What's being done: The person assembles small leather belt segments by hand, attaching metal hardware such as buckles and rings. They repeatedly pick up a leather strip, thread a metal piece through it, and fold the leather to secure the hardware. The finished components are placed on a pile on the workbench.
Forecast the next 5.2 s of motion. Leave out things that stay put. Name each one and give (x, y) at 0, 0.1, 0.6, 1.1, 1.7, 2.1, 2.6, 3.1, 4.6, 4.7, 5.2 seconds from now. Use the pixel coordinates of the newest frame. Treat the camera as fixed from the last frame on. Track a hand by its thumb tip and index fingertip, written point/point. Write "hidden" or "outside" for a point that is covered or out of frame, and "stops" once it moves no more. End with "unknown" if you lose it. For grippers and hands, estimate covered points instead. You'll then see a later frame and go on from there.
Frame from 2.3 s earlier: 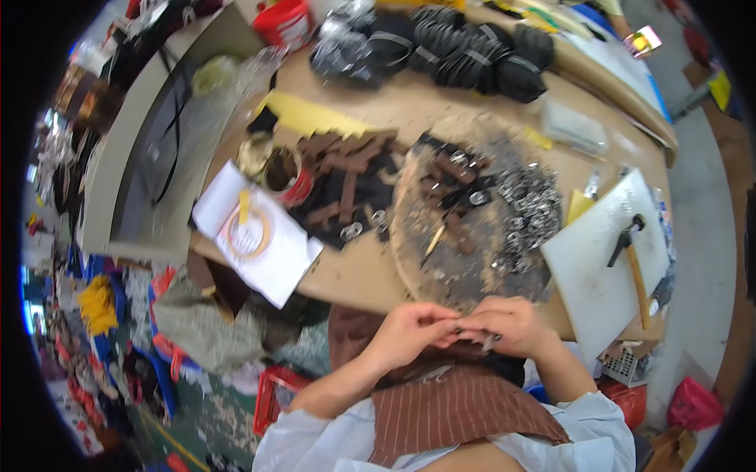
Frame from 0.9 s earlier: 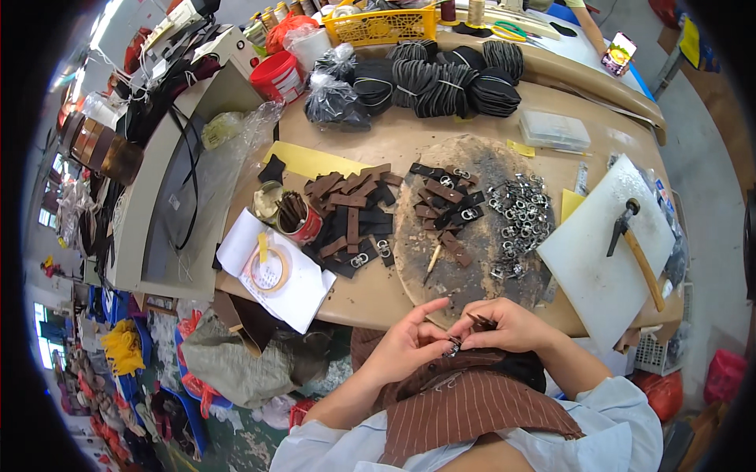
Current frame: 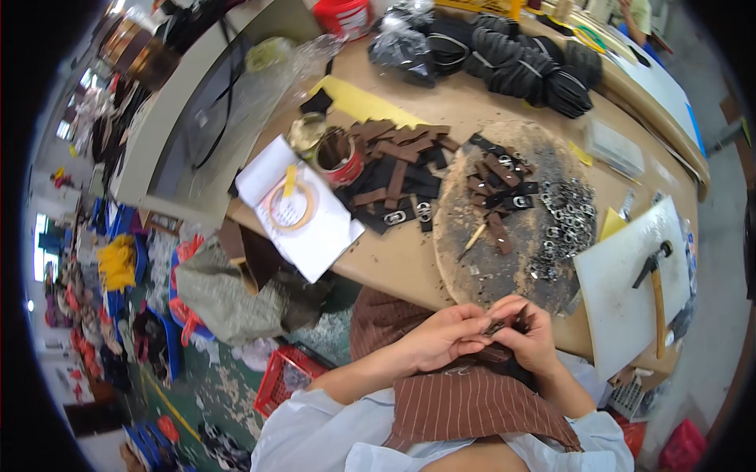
thread snips: (520, 321) (539, 306) (549, 304) (579, 291) (567, 287) (557, 294) (547, 276) (547, 281) (509, 292) (509, 291) (511, 296)
black leather strip: hidden hidden hidden (503, 251) (514, 269) (511, 280) (515, 294) (505, 278) (481, 274) (481, 274) (499, 282)
metal swivel ring: (493, 328) (503, 320) (518, 310) (528, 302) (518, 290) (509, 294) (508, 287) (507, 280) hidden hidden hidden
left hand: (482, 320)/(487, 317) (487, 323)/(490, 319) (412, 176)/(417, 168) (494, 248)/(498, 238) (501, 274)/(506, 245) (498, 286)/(508, 268) (499, 305)/(511, 277) (498, 284)/(497, 265) (484, 278)/(484, 260) (485, 278)/(486, 260) (482, 289)/(500, 269)
right hand: (494, 335)/(496, 318) (511, 316)/(516, 299) (524, 309)/(524, 291) (531, 308)/(549, 287) (520, 298)/(531, 285) (511, 299)/(521, 288) (517, 294)/(525, 268) (521, 287)/(522, 275) (495, 298)/(509, 295) (496, 298)/(510, 295) (515, 301)/(513, 322)

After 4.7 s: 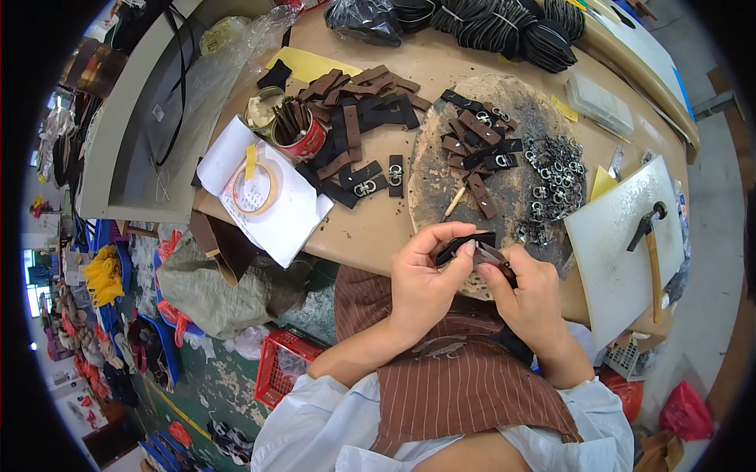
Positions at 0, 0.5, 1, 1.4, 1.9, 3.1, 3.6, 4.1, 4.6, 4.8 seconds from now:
thread snips: (497, 261) (500, 267) (504, 269) (499, 266) (495, 261) (498, 269) (517, 282) (510, 272) (536, 236) (546, 234)
black leather strip: (465, 244) (486, 253) (475, 239) (484, 244) (487, 238) (498, 254) (488, 276) (486, 262) (508, 100) (508, 100)
left hand: (470, 249)/(469, 228) (468, 262)/(486, 238) (457, 245)/(475, 218) (466, 249)/(485, 226) (463, 247)/(476, 223) (472, 261)/(488, 238) (474, 278)/(485, 267) (478, 270)/(475, 260) (457, 203)/(449, 184) (442, 211)/(435, 196)
right hand: (483, 270)/(499, 266) (505, 273)/(504, 296) (492, 282)/(499, 274) (488, 276)/(490, 257) (484, 270)/(494, 262) (504, 258)/(494, 270) (498, 283)/(508, 286) (495, 272)/(502, 270) (525, 235)/(530, 218) (531, 226)/(533, 217)

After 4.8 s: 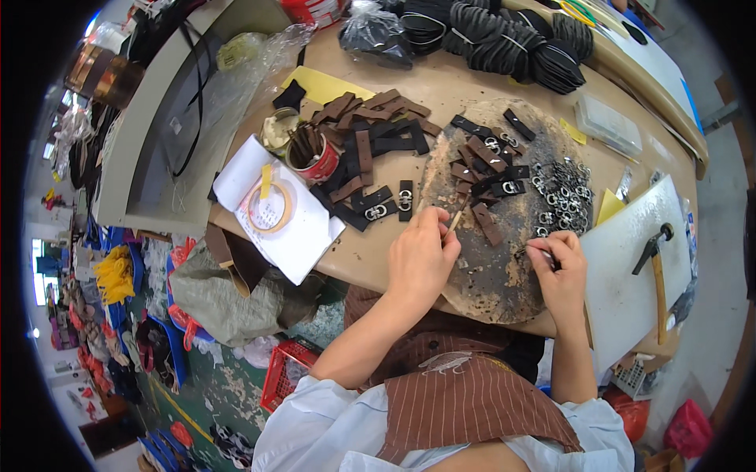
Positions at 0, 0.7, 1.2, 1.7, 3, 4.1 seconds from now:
thread snips: (550, 260) (540, 272) (533, 322) (524, 321) (534, 302) (535, 291)
wooden-colored pen: (455, 222) (296, 217) stops
metal swivel ring: hidden (502, 269) (503, 314) (499, 291) (507, 292) (513, 283)
black leather tab with metal rings: (376, 212) (376, 212) (376, 212) (376, 212) (380, 186) hidden
left hand: (450, 237)/(444, 222) (447, 271)/(446, 242) (492, 308)/(500, 300) (491, 301)/(498, 287) (390, 204)/(385, 176) (407, 155)/(421, 146)
right hand: (536, 252)/(539, 243) (518, 265)/(520, 264) (504, 317)/(508, 307) (496, 311)/(505, 306) (510, 305)/(517, 298) (512, 290)/(517, 287)

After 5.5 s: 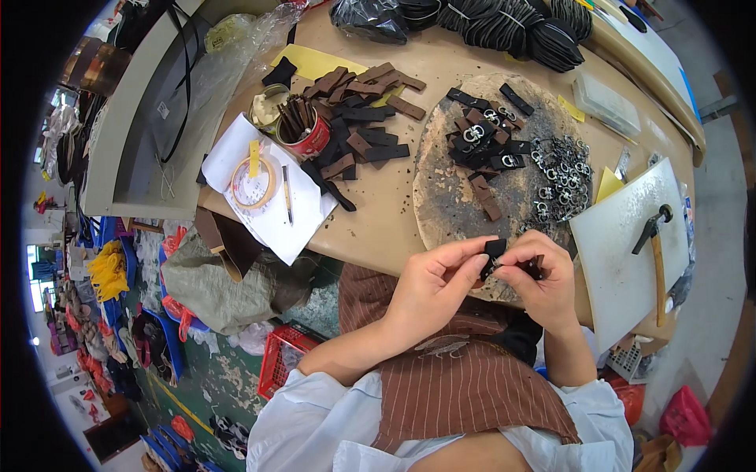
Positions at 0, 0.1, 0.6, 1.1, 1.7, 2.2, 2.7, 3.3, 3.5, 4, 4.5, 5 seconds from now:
thread snips: (533, 267) (533, 268) (529, 257) (535, 254) (517, 259) (502, 264) (513, 275) (493, 258) (491, 257) (493, 282) (517, 243) (523, 265)
black leather strip: (494, 253) (494, 254) (495, 266) (494, 252) (481, 250) (473, 240) (484, 257) (488, 234) (493, 236) (492, 247) (491, 248) (491, 259)
left hand: (481, 262)/(490, 240) (478, 266)/(488, 244) (485, 279)/(494, 246) (488, 260)/(489, 247) (480, 256)/(489, 229) (472, 243)/(473, 216) (482, 259)/(490, 237) (461, 230)/(473, 199) (467, 238)/(474, 198) (467, 247)/(474, 208) (472, 253)/(474, 211) (481, 267)/(489, 249)
right hand: (497, 271)/(505, 262) (497, 272)/(506, 263) (496, 266)/(493, 231) (509, 254)/(505, 245) (524, 255)/(518, 232) (494, 272)/(506, 264) (519, 264)/(517, 296) (486, 270)/(496, 259) (484, 268)/(493, 260) (503, 277)/(494, 287) (503, 249)/(495, 257) (499, 261)/(508, 270)

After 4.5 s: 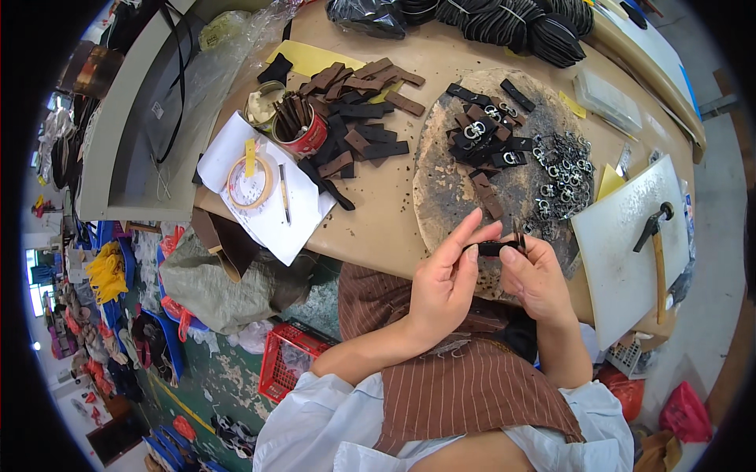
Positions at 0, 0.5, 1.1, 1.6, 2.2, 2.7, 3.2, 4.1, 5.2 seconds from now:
thread snips: (520, 242) (526, 264) (547, 197) (524, 268) (537, 289) (529, 288) (535, 293) (551, 263) (552, 264)
black leather strip: (494, 248) (494, 258) (494, 166) stops
metal swivel ring: hidden hidden hidden (501, 241) (499, 263) (500, 254) (491, 290) (516, 268) (509, 258)
black leather strip: hidden hidden hidden hidden hidden hidden hidden (488, 213) (511, 246)
left hand: (474, 253)/(476, 210) (484, 267)/(491, 249) (477, 201)/(474, 174) (491, 239)/(505, 230) (490, 263)/(502, 250) (490, 260)/(493, 227) (493, 282)/(488, 233) (478, 208)/(484, 197) (497, 258)/(506, 237)
right hand: (506, 249)/(498, 256) (502, 260)/(511, 269) (554, 205)/(552, 182) (511, 255)/(513, 240) (503, 275)/(510, 263) (496, 279)/(509, 263) (497, 290)/(500, 281) (516, 275)/(523, 264) (515, 262)/(527, 246)

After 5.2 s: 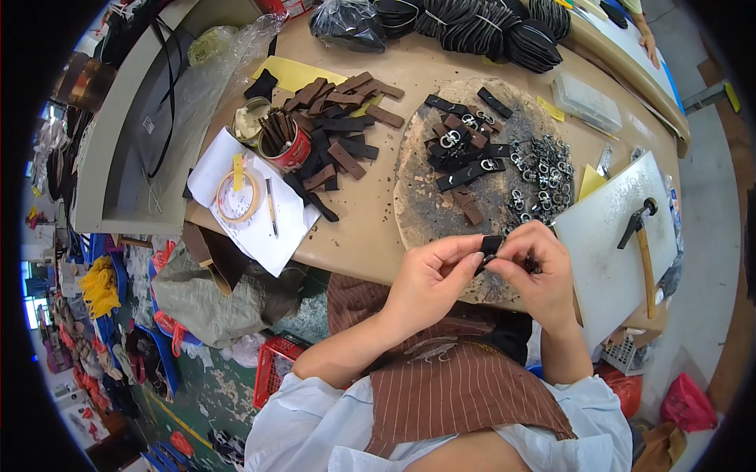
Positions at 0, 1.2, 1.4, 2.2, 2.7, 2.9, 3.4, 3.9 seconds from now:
thread snips: (530, 264) (519, 269) (507, 290) (506, 260) (501, 255) (506, 248) (504, 244) (506, 262)
black leather strip: (489, 249) (467, 245) (463, 258) (449, 238) (452, 239) (463, 233) (470, 231) (483, 242)
left hand: (477, 261)/(485, 240) (469, 260)/(473, 238) (472, 264)/(483, 253) (434, 245)/(444, 221) (441, 251)/(450, 223) (447, 244)/(457, 212) (455, 251)/(465, 212) (460, 261)/(476, 225)
right hand: (494, 264)/(505, 249) (494, 266)/(490, 254) (495, 280)/(485, 267) (507, 251)/(504, 244) (505, 250)/(497, 242) (500, 256)/(499, 240) (489, 249)/(504, 242) (506, 248)/(503, 283)

